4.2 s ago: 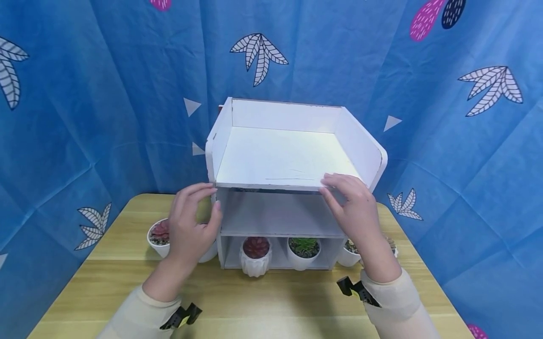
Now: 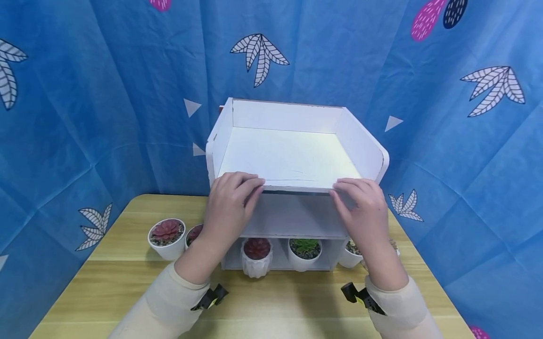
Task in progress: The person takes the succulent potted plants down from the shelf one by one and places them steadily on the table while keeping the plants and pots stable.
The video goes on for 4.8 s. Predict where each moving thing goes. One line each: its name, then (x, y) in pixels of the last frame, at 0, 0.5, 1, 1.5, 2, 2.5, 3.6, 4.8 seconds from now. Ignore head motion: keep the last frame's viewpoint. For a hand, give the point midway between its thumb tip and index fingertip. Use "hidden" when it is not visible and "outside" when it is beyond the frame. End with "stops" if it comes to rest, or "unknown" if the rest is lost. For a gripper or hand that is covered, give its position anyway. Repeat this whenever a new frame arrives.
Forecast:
right hand: (330, 189) (341, 192) (347, 198) (345, 212) (338, 222) (329, 235) (320, 248) (308, 245)

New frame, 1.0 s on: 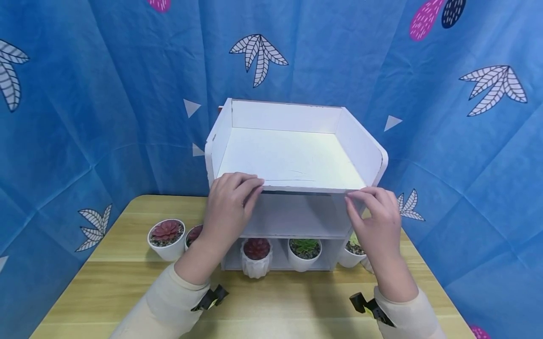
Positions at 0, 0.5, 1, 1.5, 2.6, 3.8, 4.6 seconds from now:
right hand: (346, 198) (345, 211) (338, 222) (328, 235) (319, 248) (308, 245) (300, 245)

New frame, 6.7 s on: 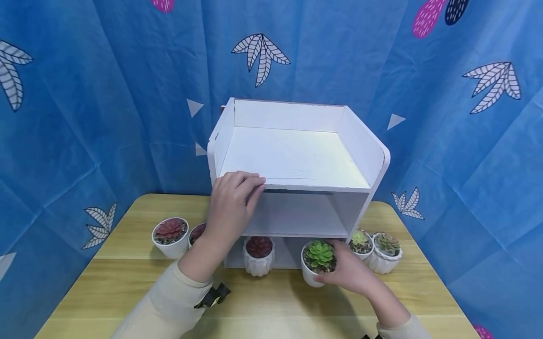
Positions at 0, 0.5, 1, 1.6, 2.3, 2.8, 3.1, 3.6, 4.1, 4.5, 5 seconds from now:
bright green succulent in a smooth white pot: (318, 261) (327, 261) (338, 261) (346, 260) (357, 259) (375, 254) (391, 250) (412, 247) (424, 244) stops
right hand: (315, 258) (327, 261) (336, 260) (344, 259) (356, 258) (374, 253) (392, 249) (415, 245) (428, 242) stops

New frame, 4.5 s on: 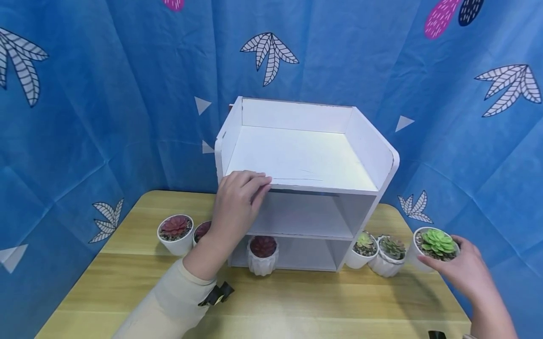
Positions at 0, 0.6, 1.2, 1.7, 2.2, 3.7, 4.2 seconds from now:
bright green succulent in a smooth white pot: (434, 248) (437, 252) (426, 256) (425, 258) (424, 260) (425, 262) (428, 265)

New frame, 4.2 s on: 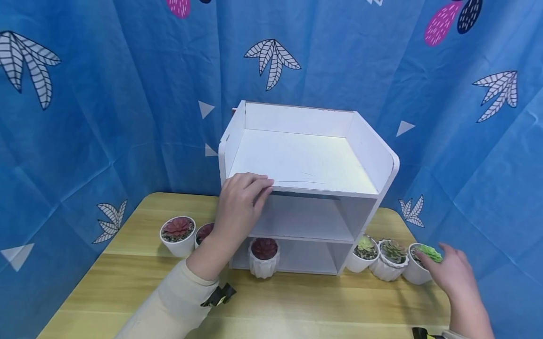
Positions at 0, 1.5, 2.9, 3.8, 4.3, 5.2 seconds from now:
right hand: (429, 247) (404, 230) (374, 208) (347, 195) (333, 188) (329, 190)

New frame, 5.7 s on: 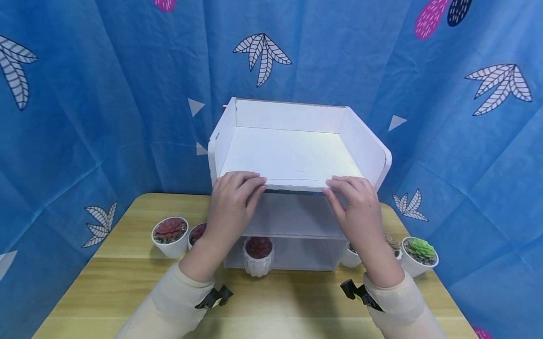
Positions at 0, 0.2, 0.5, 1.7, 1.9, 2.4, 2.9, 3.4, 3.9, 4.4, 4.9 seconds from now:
left hand: (262, 184) (262, 184) (262, 187) (260, 207) (258, 209) (255, 219) (252, 231) (251, 239) (249, 246) stops

